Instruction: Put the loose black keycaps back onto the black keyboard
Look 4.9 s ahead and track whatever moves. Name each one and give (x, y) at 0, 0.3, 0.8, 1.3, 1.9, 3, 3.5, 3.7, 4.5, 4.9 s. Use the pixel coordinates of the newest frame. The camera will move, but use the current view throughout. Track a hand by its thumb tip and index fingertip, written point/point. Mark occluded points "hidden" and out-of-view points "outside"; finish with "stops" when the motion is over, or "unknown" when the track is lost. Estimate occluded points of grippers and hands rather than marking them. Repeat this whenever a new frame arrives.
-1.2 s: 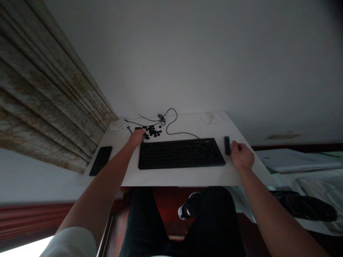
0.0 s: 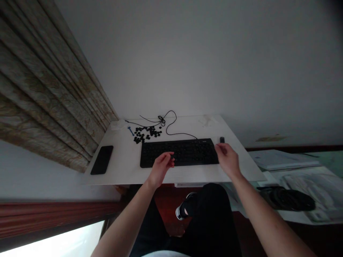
black keycap: (172, 156) (180, 165) (184, 163) (175, 151) (165, 148) (162, 150) hidden hidden hidden hidden
left hand: (170, 154)/(173, 154) (181, 166)/(179, 167) (166, 160)/(168, 157) (157, 156)/(158, 151) (151, 156)/(154, 150) (156, 158)/(160, 152) (157, 158)/(161, 153) (156, 153)/(159, 150) (153, 136)/(156, 132) (148, 136)/(151, 134)
right hand: (215, 147)/(214, 147) (181, 171)/(176, 166) (184, 165)/(182, 163) (174, 152)/(173, 153) (164, 148)/(164, 149) (162, 153)/(164, 146) (214, 134)/(215, 139) (232, 143)/(230, 147) (229, 141)/(228, 146) (228, 142)/(228, 146)

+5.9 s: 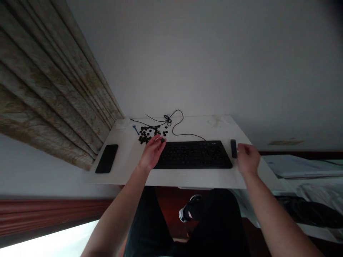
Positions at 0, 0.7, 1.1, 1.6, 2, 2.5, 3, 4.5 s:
black keycap: (162, 139) (178, 161) (188, 165) (189, 164) (200, 163) (222, 149) (220, 149) hidden
left hand: (160, 141)/(160, 137) (177, 162)/(177, 158) (187, 167)/(186, 167) (187, 167)/(187, 166) (195, 166)/(198, 166) (192, 164)/(194, 159) stops

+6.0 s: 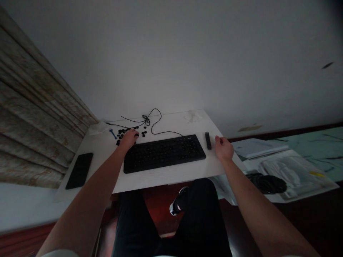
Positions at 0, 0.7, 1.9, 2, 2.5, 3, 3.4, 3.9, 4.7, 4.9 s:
black keycap: hidden hidden (155, 144) (157, 146) (177, 155) (174, 158) (170, 147) (170, 142) (164, 149) (164, 149)
left hand: (138, 136)/(140, 135) (132, 133)/(133, 129) (153, 142)/(154, 140) (155, 143)/(157, 142) (173, 154)/(175, 156) (166, 159)/(169, 156) (161, 158)/(161, 153) (163, 159)/(162, 153) (158, 158)/(159, 154) (157, 158)/(159, 154)
right hand: (217, 136)/(216, 141) (217, 136)/(216, 142) (217, 137)/(216, 143) (217, 137)/(216, 142) (181, 158)/(179, 153) (174, 160)/(173, 157) (169, 148)/(170, 149) (169, 145)/(169, 145) (164, 150)/(163, 151) (163, 151)/(164, 151)

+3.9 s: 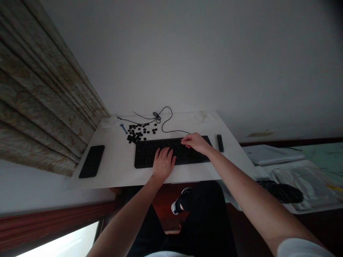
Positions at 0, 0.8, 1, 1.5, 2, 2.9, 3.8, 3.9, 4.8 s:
black keycap: (182, 141) (175, 147) (175, 147) (174, 148) hidden hidden hidden hidden hidden
left hand: (174, 157)/(173, 151) (169, 156)/(170, 152) (169, 156)/(170, 152) (173, 157)/(173, 151) (173, 157)/(173, 151) (134, 141)/(135, 138) (133, 143)/(132, 138) (132, 143)/(131, 137) (150, 140)/(149, 137)
right hand: (181, 143)/(180, 144) (175, 149)/(174, 149) (174, 149)/(174, 150) (174, 150)/(176, 148) (193, 129)/(196, 134) (211, 138)/(208, 140) stops

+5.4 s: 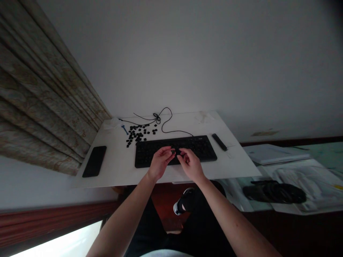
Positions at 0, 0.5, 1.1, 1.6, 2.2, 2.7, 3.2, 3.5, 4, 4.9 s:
black keycap: (175, 151) (174, 158) (163, 153) (158, 152) (153, 157) (153, 157) hidden hidden hidden hidden
left hand: (171, 153)/(170, 149) (170, 162)/(172, 158) (142, 159)/(145, 154) (142, 160)/(146, 154) (142, 160)/(146, 154) (142, 160)/(147, 154) (142, 160)/(146, 154) (141, 158)/(144, 153) (144, 140)/(143, 136) (143, 138)/(142, 136)
right hand: (180, 156)/(179, 152) (175, 161)/(175, 158) (163, 155)/(162, 155) (157, 154)/(157, 153) (154, 157)/(153, 158) (153, 159)/(154, 154) (156, 145)/(160, 146) (209, 135)/(210, 140) (214, 141)/(211, 147) (214, 141)/(211, 147)

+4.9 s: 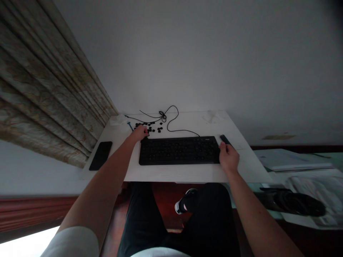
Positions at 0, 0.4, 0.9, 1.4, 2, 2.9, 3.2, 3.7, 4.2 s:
black keycap: hidden hidden hidden (151, 131) (180, 150) (182, 159) (183, 162) (182, 159) (184, 159)
left hand: (148, 135)/(147, 134) (147, 135)/(148, 134) (146, 134)/(148, 133) (153, 134)/(154, 133) (181, 152)/(180, 149) (179, 161)/(182, 159) (181, 164)/(183, 161) (182, 162)/(181, 158) (185, 161)/(186, 161)
right hand: (222, 143)/(219, 149) (222, 143)/(219, 149) (222, 143)/(219, 148) (222, 143)/(219, 148) (222, 144)/(220, 148) (185, 163)/(181, 156) (186, 163)/(183, 156) stops

